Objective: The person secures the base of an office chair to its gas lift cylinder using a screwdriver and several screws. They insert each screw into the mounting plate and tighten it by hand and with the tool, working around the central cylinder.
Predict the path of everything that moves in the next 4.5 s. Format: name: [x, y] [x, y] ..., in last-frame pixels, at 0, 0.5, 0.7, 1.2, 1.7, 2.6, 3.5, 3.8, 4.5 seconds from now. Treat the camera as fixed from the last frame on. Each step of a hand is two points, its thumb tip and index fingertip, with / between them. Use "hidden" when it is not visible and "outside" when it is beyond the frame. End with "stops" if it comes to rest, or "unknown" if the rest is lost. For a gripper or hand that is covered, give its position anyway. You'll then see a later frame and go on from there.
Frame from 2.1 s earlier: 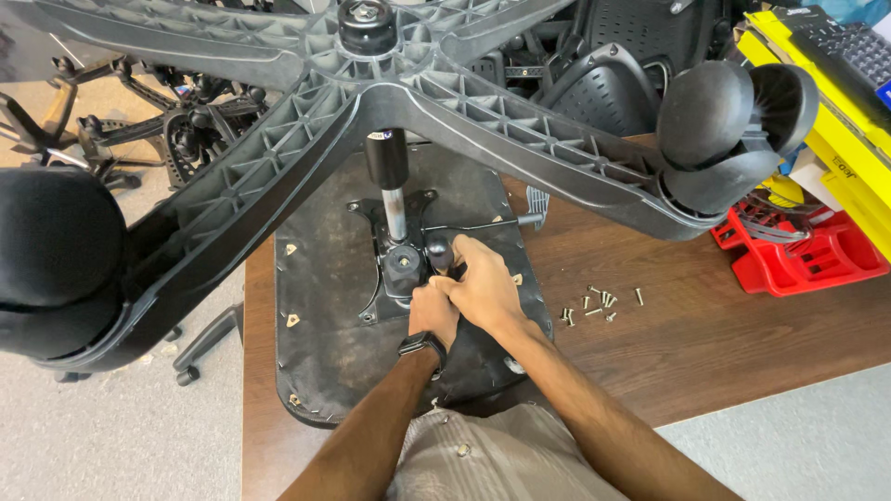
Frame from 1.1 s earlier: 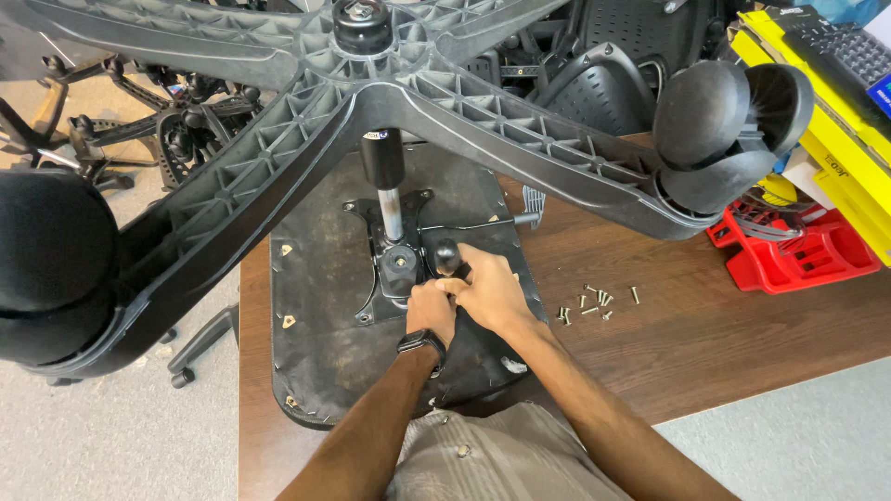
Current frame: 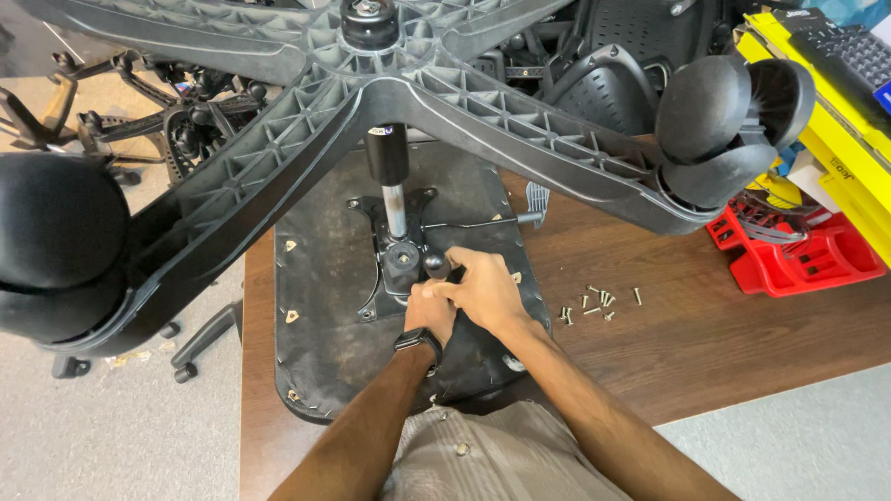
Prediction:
black-handled screwdriver: [436, 266] [442, 263] [445, 258] [449, 253] [446, 253] [459, 255] [450, 252] stops
right hand: [431, 295]/[451, 279] [436, 288]/[453, 275] [439, 284]/[460, 269] stops

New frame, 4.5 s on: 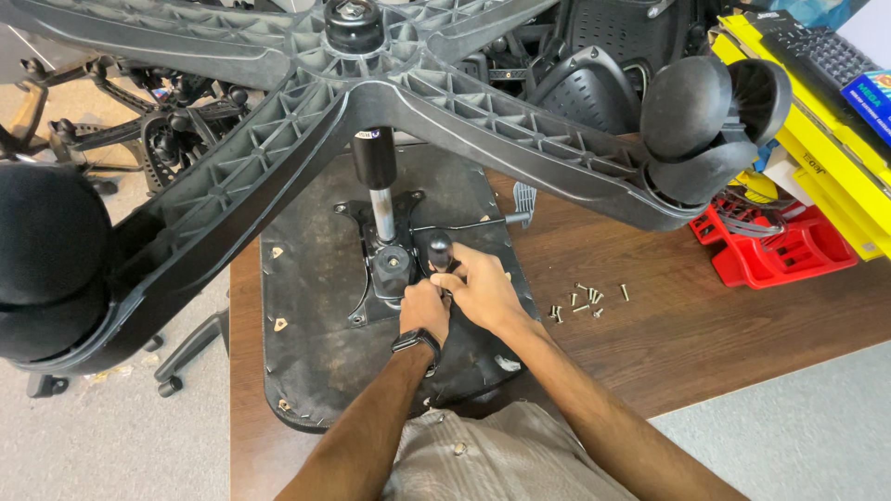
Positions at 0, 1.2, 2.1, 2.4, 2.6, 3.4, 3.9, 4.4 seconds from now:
right hand: [433, 281]/[440, 265] [431, 274]/[456, 262] [433, 272]/[454, 257] [433, 274]/[462, 261] [435, 273]/[446, 258] [435, 275]/[456, 265] [435, 274]/[456, 266] [436, 272]/[448, 262]

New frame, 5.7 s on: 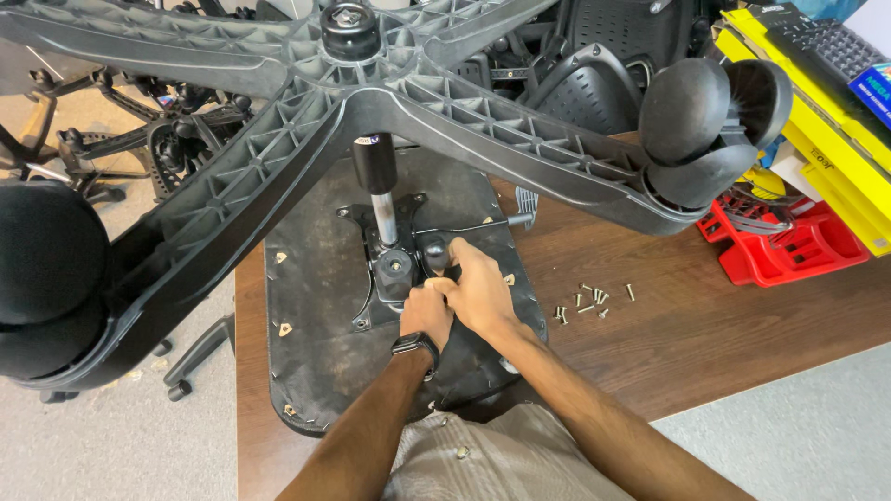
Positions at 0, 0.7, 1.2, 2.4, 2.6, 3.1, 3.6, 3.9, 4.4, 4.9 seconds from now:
black-handled screwdriver: [436, 257] [448, 253] [455, 257] [450, 257] [465, 257] [457, 255] [447, 259] stops
right hand: [434, 281]/[448, 265] [441, 277]/[453, 260] [443, 284]/[453, 257] [431, 281]/[456, 264] [438, 281]/[465, 256] [450, 276]/[451, 264] [442, 285]/[439, 268] [438, 287]/[441, 273] [443, 281]/[436, 269] [435, 285]/[449, 253]

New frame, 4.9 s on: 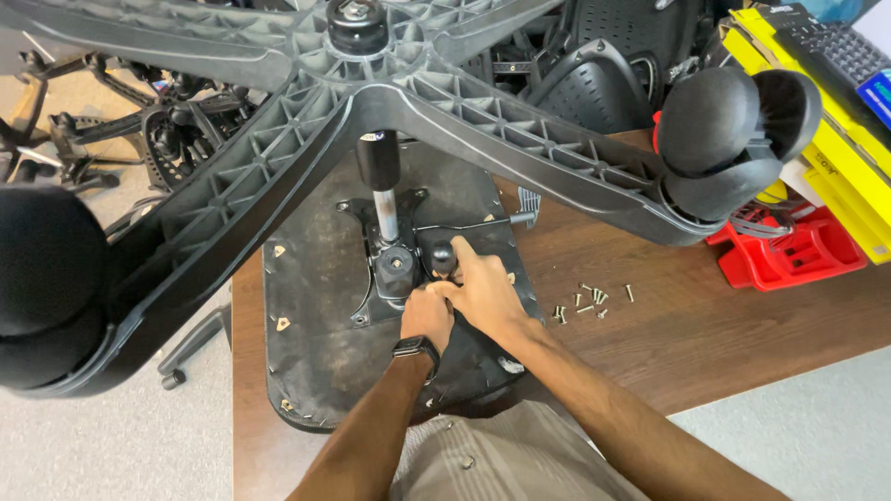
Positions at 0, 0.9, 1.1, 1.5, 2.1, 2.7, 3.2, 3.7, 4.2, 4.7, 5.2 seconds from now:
black-handled screwdriver: [443, 260] [452, 260] [446, 265] [449, 264] [451, 268] [453, 267] [451, 269] [449, 275] [463, 279] [427, 281] [456, 278]
left hand: [446, 299]/[447, 295] [448, 293]/[442, 270] [457, 272]/[442, 268] [460, 283]/[456, 264] [456, 283]/[452, 275] [461, 282]/[454, 275] [464, 285]/[458, 270] [459, 282]/[451, 281] [471, 296]/[454, 294] [446, 302]/[445, 295] [438, 302]/[446, 298]
right hand: [437, 287]/[452, 254] [461, 264]/[457, 243] [454, 267]/[470, 250] [468, 274]/[471, 255] [458, 280]/[457, 254] [458, 280]/[476, 268] [462, 279]/[472, 262] [463, 276]/[476, 264] [483, 268]/[479, 259] [449, 286]/[448, 276] [468, 273]/[479, 275]

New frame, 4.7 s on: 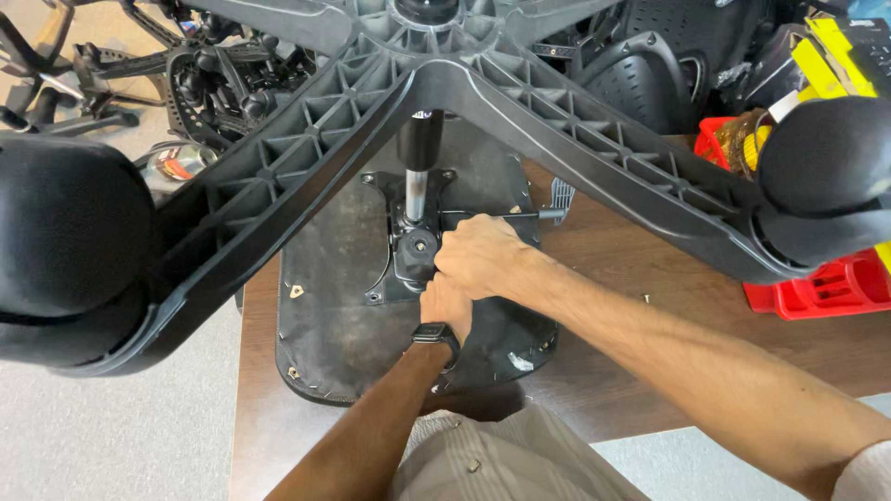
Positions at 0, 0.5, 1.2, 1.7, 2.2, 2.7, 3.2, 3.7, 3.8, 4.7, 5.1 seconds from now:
black-handled screwdriver: [448, 271] [478, 271] [442, 271] [475, 275] [453, 273] [471, 266] [525, 273] [501, 280] [496, 281] [487, 287] [487, 287]
left hand: [461, 291]/[459, 285] [454, 292]/[461, 288] [451, 300]/[450, 297] [459, 295]/[464, 288] [456, 292]/[455, 292] [465, 295]/[467, 287] [462, 293]/[460, 292] [456, 294]/[459, 289] [457, 289]/[461, 290] [459, 314]/[464, 285] [458, 317]/[463, 285]
right hand: [471, 278]/[470, 268] [492, 267]/[502, 269] [466, 287]/[462, 277] [479, 260]/[488, 257] [473, 286]/[466, 277] [482, 264]/[485, 264] [532, 273]/[538, 277] [509, 290]/[512, 283] [500, 302]/[507, 286] [536, 307]/[550, 293] [607, 308]/[615, 300]

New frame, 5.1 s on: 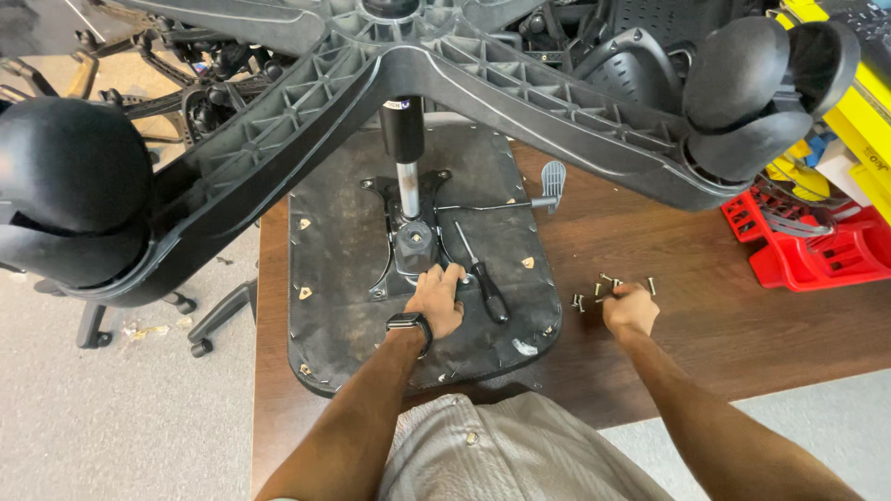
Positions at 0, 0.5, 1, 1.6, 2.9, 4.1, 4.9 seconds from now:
black-handled screwdriver: [482, 276] [482, 276] [482, 276] [482, 276] [502, 242] [474, 243] [484, 220]
silver screw: [603, 298] [546, 289] [484, 280] [467, 267] [454, 287] [458, 287] [458, 276]
left hand: [457, 307]/[461, 275] [460, 306]/[463, 273] [486, 293]/[478, 269] [465, 276]/[466, 261] [458, 291]/[458, 282] [459, 294]/[460, 285] [453, 303]/[452, 270]
right hand: [610, 298]/[618, 290] [607, 296]/[613, 290] [494, 275]/[494, 272] [496, 272]/[500, 278] [492, 223]/[507, 231] [457, 250]/[490, 250] [467, 216]/[487, 216]

